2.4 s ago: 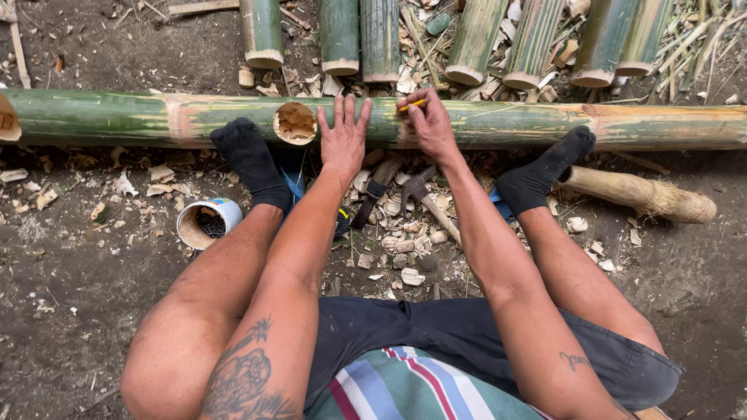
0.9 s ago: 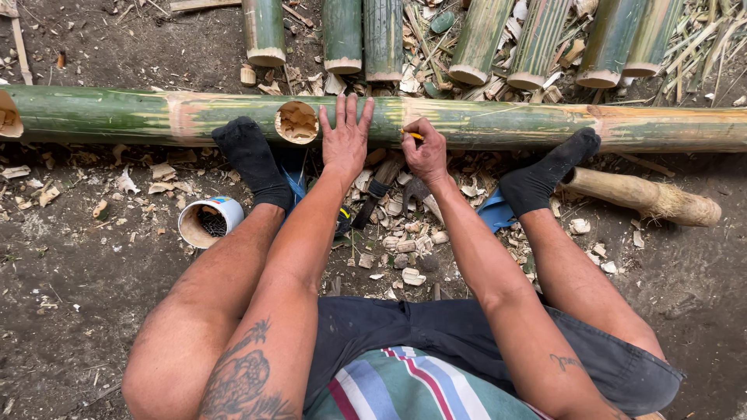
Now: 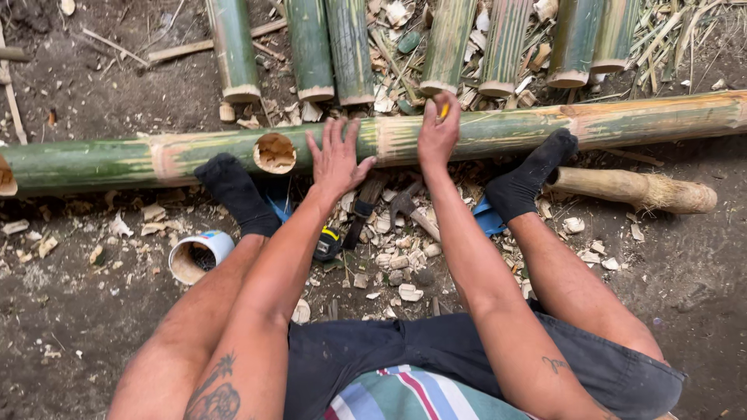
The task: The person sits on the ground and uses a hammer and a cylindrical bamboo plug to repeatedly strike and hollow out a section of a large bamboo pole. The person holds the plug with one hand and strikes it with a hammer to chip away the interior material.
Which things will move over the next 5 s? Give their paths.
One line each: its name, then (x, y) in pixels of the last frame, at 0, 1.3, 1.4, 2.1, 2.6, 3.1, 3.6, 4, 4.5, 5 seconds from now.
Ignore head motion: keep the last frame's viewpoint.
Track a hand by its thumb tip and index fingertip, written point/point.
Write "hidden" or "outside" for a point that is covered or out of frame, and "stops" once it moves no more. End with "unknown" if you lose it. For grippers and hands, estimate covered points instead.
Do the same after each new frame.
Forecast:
yellow pencil: (444, 112) (419, 163) hidden hidden hidden hidden hidden hidden hidden hidden
short green bamboo tube: (448, 45) (390, 125) (397, 104) (411, 103) (413, 125) (418, 127) (412, 145) (422, 139) (429, 137) (429, 142)
left hand: (372, 162)/(354, 123) (406, 132)/(385, 50) (409, 148)/(380, 52) (395, 165)/(370, 80) (430, 165)/(371, 82) (430, 166)/(379, 80) (430, 180)/(385, 97) (430, 177)/(386, 92) (430, 185)/(396, 96) (431, 187)/(388, 98)
right hand: (430, 105)/(444, 95) (408, 188)/(398, 134) (395, 164)/(398, 113) (386, 148)/(387, 119) (390, 143)/(395, 113) (392, 144)/(396, 120) (411, 169)/(410, 163) (388, 189)/(383, 180) (363, 176)/(358, 162) (355, 165)/(344, 143)

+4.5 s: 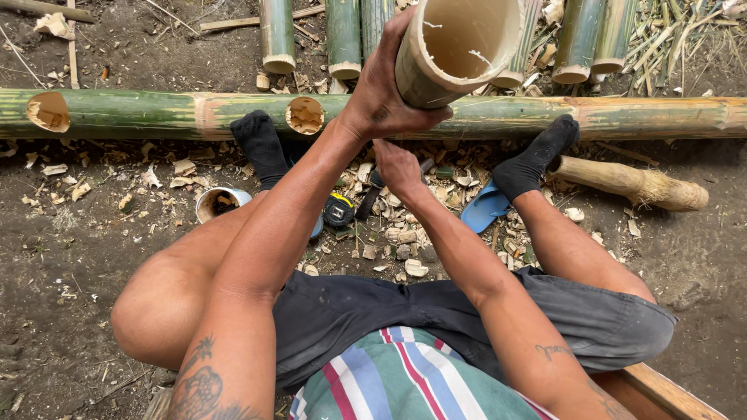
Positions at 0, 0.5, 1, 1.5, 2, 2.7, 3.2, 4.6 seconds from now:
short green bamboo tube: (446, 58) (445, 62) (445, 70) (438, 75) (439, 77) (437, 43) (433, 20) outside
left hand: (443, 116)/(422, 12) (443, 118)/(414, 16) (442, 123)/(415, 23) (439, 127)/(410, 27) (441, 127)/(414, 25) (440, 102)/(404, 1) (436, 76)/outside outside
right hand: (378, 149)/(374, 136) (371, 140)/(363, 118) (370, 139)/(367, 126) (377, 135)/(372, 125) (377, 126)/(368, 118) (416, 122)/(410, 114) (419, 115)/(416, 117) (398, 86)/(394, 90)

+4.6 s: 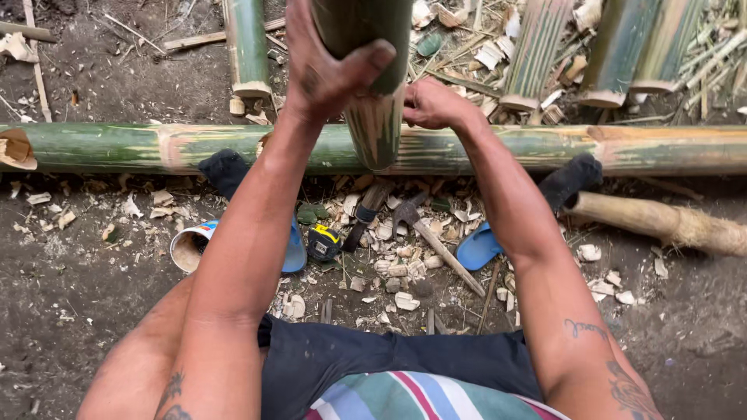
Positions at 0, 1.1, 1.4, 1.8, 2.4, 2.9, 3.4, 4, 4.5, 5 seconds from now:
short green bamboo tube: (371, 68) (424, 57) (416, 66) stops
claw hammer with wooden handle: (433, 241) (433, 241) (431, 226) (444, 221) (444, 192) (455, 186) (451, 185) (458, 187) (362, 186) (364, 180)
chisel with thick wooden handle: (365, 213) (365, 213) (365, 213) (365, 213) (381, 182) (320, 104) (326, 111) (341, 116) (345, 133) (347, 135)
left hand: (387, 57)/outside (443, 49)/(399, 26) (401, 85)/(382, 61) (374, 174)/(366, 164) (393, 189)/(380, 167) (329, 84)/(315, 70) (337, 90)/(327, 81) (362, 93)/(349, 84) (363, 102)/(352, 93) (376, 113)/(366, 98)
right hand: (401, 111)/(397, 113) (400, 219)/(400, 208) (420, 225)/(436, 215) (430, 211)/(435, 201) (427, 170)/(429, 153) (441, 161)/(442, 146) (438, 160)/(440, 145) (444, 155)/(449, 137) (357, 140)/(372, 150) (366, 152)/(375, 148)

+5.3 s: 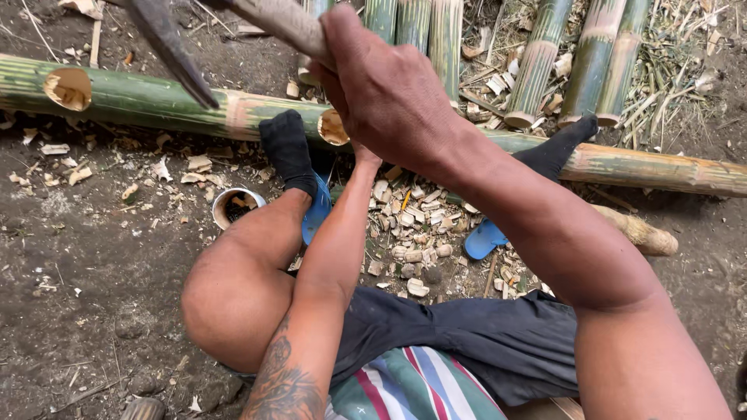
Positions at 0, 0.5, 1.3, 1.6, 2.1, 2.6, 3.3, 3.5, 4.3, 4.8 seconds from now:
claw hammer with wooden handle: (298, 29) (254, 16) (389, 118) (436, 139) (432, 177) (506, 179) (585, 177) (480, 180) (551, 164) (443, 185)
chisel with thick wooden handle: hidden hidden (358, 124) (354, 116) (412, 54) (430, 73) (451, 110) (449, 116) (443, 109) (423, 127)
left hand: (387, 111)/(370, 96) (389, 106)/(380, 98) (380, 104)/(375, 96) (356, 100)/(355, 99) (421, 63)/(397, 44) (444, 86)/(440, 52) (446, 133)/(461, 106) (444, 135)/(458, 109) (435, 135)/(446, 110) (422, 143)/(433, 121)
right hand: (342, 82)/(360, 68) (329, 73)/(345, 53) (380, 116)/(388, 108) (424, 139)/(438, 136) (427, 170)/(430, 173) (493, 172)/(494, 177) (548, 172)/(557, 163) (468, 164)/(475, 159) (537, 167)/(545, 159) (441, 191)/(441, 185)

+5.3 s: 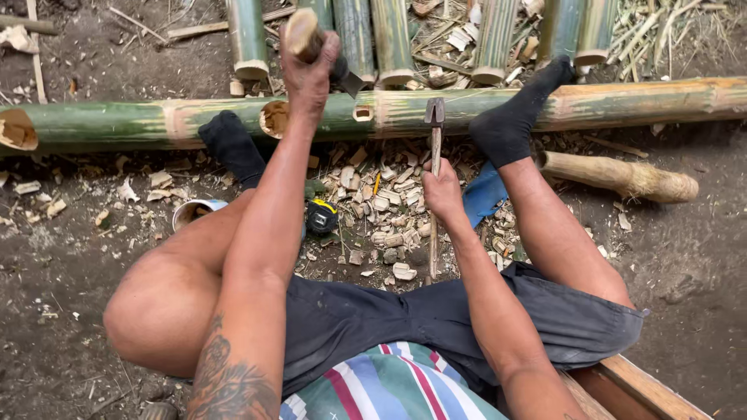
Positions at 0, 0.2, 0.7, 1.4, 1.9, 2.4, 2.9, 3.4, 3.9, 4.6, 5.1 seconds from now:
claw hammer with wooden handle: (435, 169) (434, 168) (436, 154) (309, 64) (288, 77) (296, 79) (366, 99) (443, 158) (488, 158) (589, 130) (578, 120)
chisel with thick wooden handle: (323, 55) (320, 69) (344, 77) (325, 94) (329, 97) (332, 99) (330, 87) (382, 44) (391, 53) (421, 85) (422, 80)
left hand: (336, 47)/(308, 25) (326, 51)/(308, 41) (361, 70)/(351, 59) (347, 84)/(338, 74) (361, 90)/(343, 73) (356, 84)/(348, 75) (352, 87)/(348, 85) (401, 57)/(378, 35) (417, 59)/(409, 26) (426, 106)/(436, 77) (425, 108)/(437, 79)
right hand: (426, 175)/(427, 170) (423, 173)/(425, 170) (424, 153)/(427, 153) (334, 87)/(332, 66) (318, 97)/(322, 88) (320, 97)/(317, 82) (378, 115)/(378, 99) (433, 161)/(435, 158) (469, 168)/(473, 162) (562, 130)/(573, 121) (556, 112)/(562, 109)

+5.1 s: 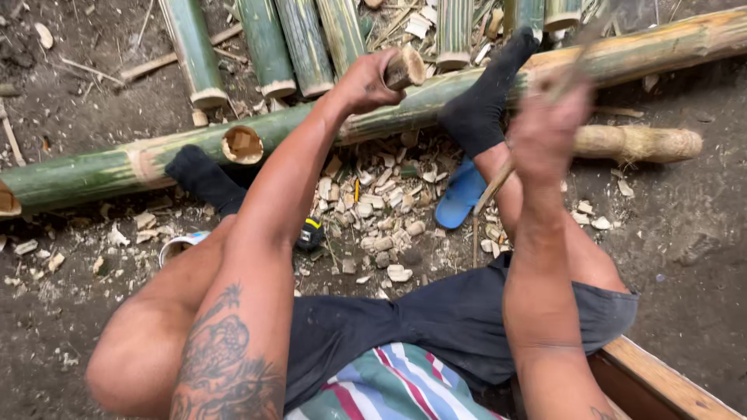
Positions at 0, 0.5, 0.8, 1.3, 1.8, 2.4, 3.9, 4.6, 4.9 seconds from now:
claw hammer with wooden handle: (554, 99) (578, 96) (447, 130) (444, 137) (430, 162) (418, 165) (210, 110) (311, 131) (225, 95)
chisel with thick wooden handle: (390, 77) (389, 78) (385, 83) (384, 92) (236, 95) (282, 125) (293, 123) (308, 127) (309, 122)
left hand: (398, 106)/(406, 73) (393, 103)/(401, 72) (395, 104)/(402, 72) (394, 111)/(398, 77) (215, 71)/(235, 73) (288, 118)/(267, 109) (316, 109)/(292, 100) (330, 109)/(314, 97) (332, 113)/(315, 104)
right hand: (530, 94)/(535, 90) (544, 97)/(552, 88) (443, 128)/(445, 121) (433, 144)/(439, 134) (426, 171)/(429, 165) (413, 174)/(413, 168) (257, 127)/(231, 103) (310, 132)/(313, 120) (274, 123)/(251, 96)

